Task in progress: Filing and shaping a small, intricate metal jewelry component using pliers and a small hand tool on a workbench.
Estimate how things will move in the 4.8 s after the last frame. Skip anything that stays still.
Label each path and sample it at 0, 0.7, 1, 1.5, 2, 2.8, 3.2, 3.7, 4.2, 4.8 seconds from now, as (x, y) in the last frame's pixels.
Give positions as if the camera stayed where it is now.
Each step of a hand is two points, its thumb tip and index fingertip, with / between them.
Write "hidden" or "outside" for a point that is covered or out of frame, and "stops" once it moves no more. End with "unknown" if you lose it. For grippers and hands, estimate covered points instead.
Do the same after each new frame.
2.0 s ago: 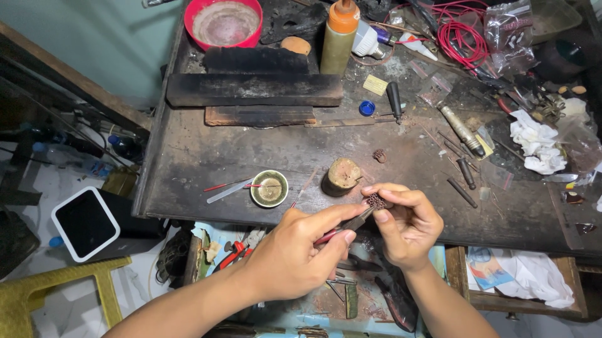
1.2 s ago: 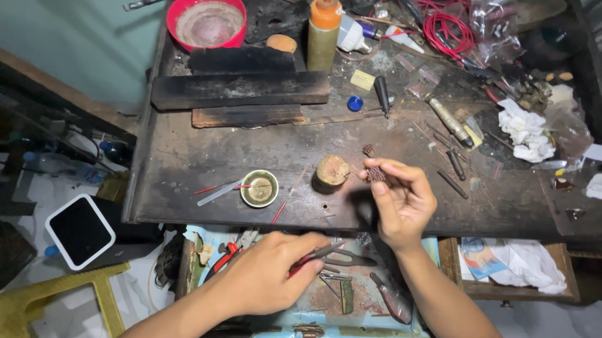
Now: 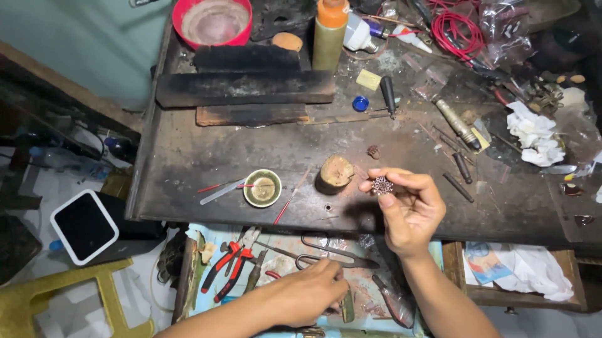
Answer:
small ornate metal jewelry piece: (382, 186) (379, 205) (380, 207) (379, 208) (377, 209) (375, 207) (375, 206) (374, 206) (372, 208) (368, 208)
silver nail clipper: (339, 250) (345, 206) (347, 211) (346, 210) (344, 210) (341, 207) (342, 207) (342, 208) (340, 208) (337, 208)
left hand: (319, 299)/(332, 297) (342, 229)/(325, 194) (342, 233)/(323, 205) (340, 230)/(324, 204) (338, 228)/(320, 204) (336, 224)/(320, 200) (338, 224)/(320, 201) (337, 223)/(319, 201) (333, 221)/(318, 202) (328, 215)/(317, 202)
right hand: (385, 196)/(390, 183) (377, 216)/(391, 205) (378, 219)/(394, 207) (375, 218)/(390, 206) (375, 219)/(387, 205) (373, 217)/(384, 202) (373, 217)/(385, 202) (371, 216)/(382, 203) (368, 218)/(383, 205) (365, 219)/(378, 205)

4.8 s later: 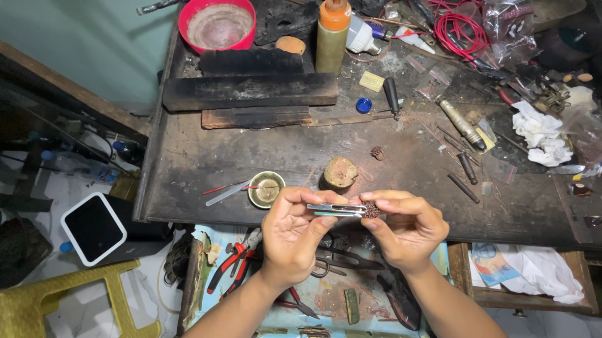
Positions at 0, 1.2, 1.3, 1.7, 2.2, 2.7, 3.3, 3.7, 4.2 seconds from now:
left hand: (329, 216)/(318, 203) (327, 215)/(317, 204) (327, 215)/(319, 203) (330, 221)/(329, 200) (327, 218)/(331, 201) (328, 214)/(333, 203) (328, 217)/(331, 202) (326, 220)/(327, 198) (332, 223)/(332, 203)

